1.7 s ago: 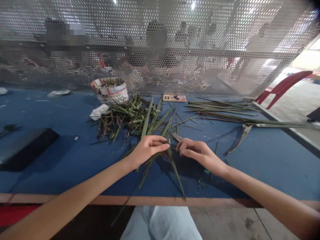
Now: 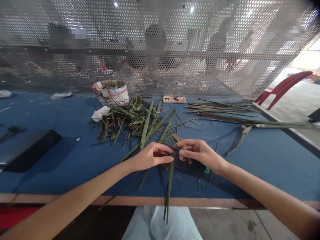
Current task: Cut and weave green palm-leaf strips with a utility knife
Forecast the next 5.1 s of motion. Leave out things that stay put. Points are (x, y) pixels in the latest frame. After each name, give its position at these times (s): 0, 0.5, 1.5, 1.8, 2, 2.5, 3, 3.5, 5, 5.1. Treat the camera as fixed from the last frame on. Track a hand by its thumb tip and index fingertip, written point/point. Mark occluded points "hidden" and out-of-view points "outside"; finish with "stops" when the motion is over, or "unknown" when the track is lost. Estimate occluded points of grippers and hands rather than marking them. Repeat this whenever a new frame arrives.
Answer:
woven green palm-leaf piece: (173, 156) (172, 149) (170, 150) (170, 150) (170, 150) (170, 149) (169, 148) (171, 151) (172, 155) (172, 156)
left hand: (174, 160)/(175, 159) (172, 151)/(175, 141) (170, 145)/(169, 144) (170, 146)/(169, 145) (171, 147)/(170, 145) (171, 148)/(170, 146) (169, 145)/(170, 146) (170, 151)/(171, 150) (175, 157)/(172, 156) (175, 154)/(171, 153)
right hand: (180, 152)/(174, 148) (180, 146)/(181, 148) (177, 163)/(176, 163) (176, 161)/(175, 165) (177, 156)/(175, 168) (182, 147)/(185, 155) (186, 140)/(181, 133) (179, 149)/(182, 151) (182, 148)/(180, 149) (180, 159)/(174, 159)

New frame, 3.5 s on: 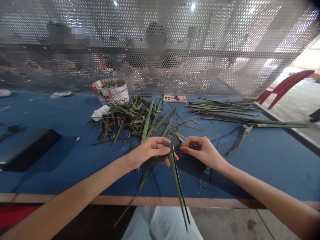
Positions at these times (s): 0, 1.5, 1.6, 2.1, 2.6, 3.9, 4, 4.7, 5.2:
woven green palm-leaf piece: (171, 151) (173, 155) (173, 156) (172, 155) (171, 153) (159, 122) (159, 122) (164, 123) (160, 124)
left hand: (171, 150)/(171, 150) (176, 156)/(173, 155) (176, 153)/(172, 153) (173, 150)/(173, 151) (173, 152)/(173, 149) (160, 115)/(159, 115) (160, 115)/(159, 115) (163, 120)/(163, 119) (161, 116)/(163, 118)
right hand: (180, 148)/(183, 151) (183, 148)/(181, 149) (181, 159)/(175, 158) (178, 168)/(173, 164) (179, 171)/(170, 166) (166, 162)/(174, 172) (166, 162)/(174, 172) (164, 160)/(170, 172) (164, 167)/(172, 177)

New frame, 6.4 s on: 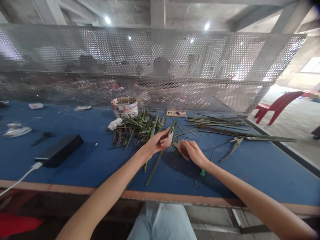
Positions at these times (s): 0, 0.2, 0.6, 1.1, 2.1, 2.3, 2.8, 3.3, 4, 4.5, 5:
woven green palm-leaf piece: (171, 132) (177, 139) (178, 141) (180, 142) (182, 139) (180, 135) (165, 129) (167, 133) (170, 133) stops
black and teal utility knife: (193, 161) (193, 161) (193, 161) (193, 161) (193, 161) (193, 161) (189, 157) (184, 156) stops
left hand: (170, 129)/(166, 138) (176, 134)/(171, 143) (177, 136)/(175, 145) (178, 137)/(176, 146) (181, 142)/(181, 146) (178, 138)/(179, 140) (164, 131)/(166, 135) (168, 134)/(168, 139) (171, 136)/(170, 141) stops
right hand: (181, 139)/(182, 153) (182, 136)/(180, 146) (181, 138)/(181, 137) (183, 137)/(180, 136) (183, 137)/(181, 137) (183, 138)/(181, 138) (176, 153)/(184, 153) (175, 143)/(178, 152) (176, 143)/(178, 152) (175, 144)/(179, 154) (176, 144)/(180, 156)

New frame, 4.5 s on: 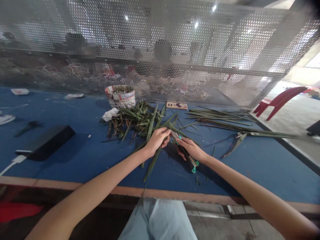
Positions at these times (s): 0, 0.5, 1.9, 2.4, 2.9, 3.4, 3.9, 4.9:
woven green palm-leaf piece: (170, 127) (171, 128) (173, 132) (172, 131) (172, 131) (172, 132) (172, 133) (174, 135)
black and teal utility knife: (186, 152) (187, 152) (192, 153) stops
left hand: (172, 130)/(168, 136) (172, 131)/(169, 137) (172, 133)/(168, 138) (171, 133)/(167, 138) (172, 133)/(167, 137) (171, 136)/(166, 139) (170, 136)/(166, 140) (173, 136)/(169, 142)
right hand: (175, 138)/(179, 149) (176, 139)/(180, 151) (177, 140)/(186, 153) (178, 140)/(186, 153) (178, 139)/(186, 151) (179, 141)/(185, 152) (179, 142)/(186, 152) (181, 137)/(176, 135)

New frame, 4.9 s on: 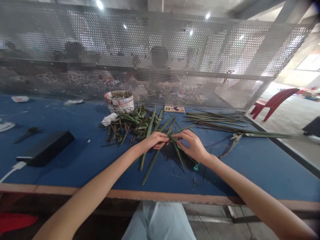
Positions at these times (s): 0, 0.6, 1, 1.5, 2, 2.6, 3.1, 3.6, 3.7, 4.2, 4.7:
right hand: (178, 140)/(173, 138) (175, 144)/(173, 143) (176, 147)/(171, 146) (171, 159)/(168, 156) (175, 149)/(176, 151) (174, 146)/(176, 152) (177, 140)/(178, 148) stops

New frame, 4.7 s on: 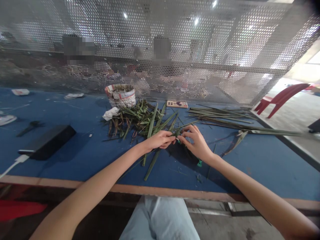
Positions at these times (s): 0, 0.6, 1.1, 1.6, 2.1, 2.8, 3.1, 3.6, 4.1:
woven green palm-leaf piece: (177, 135) (178, 134) (177, 139) (178, 138) (177, 138) (177, 137) (177, 137) (178, 134) (185, 135)
left hand: (178, 137)/(174, 143) (177, 133)/(174, 143) (169, 125)/(168, 135) (180, 137)/(177, 147) (179, 135)/(178, 147) (175, 131)/(172, 141) (175, 131)/(173, 141) (171, 125)/(174, 135) (179, 137)/(181, 134)
right hand: (179, 137)/(181, 143) (180, 134)/(182, 138) (179, 135)/(179, 142) (179, 135)/(179, 142) (177, 138)/(179, 146) (177, 137)/(179, 145) (178, 137)/(180, 147) (183, 130)/(183, 136) (183, 140)/(187, 140)

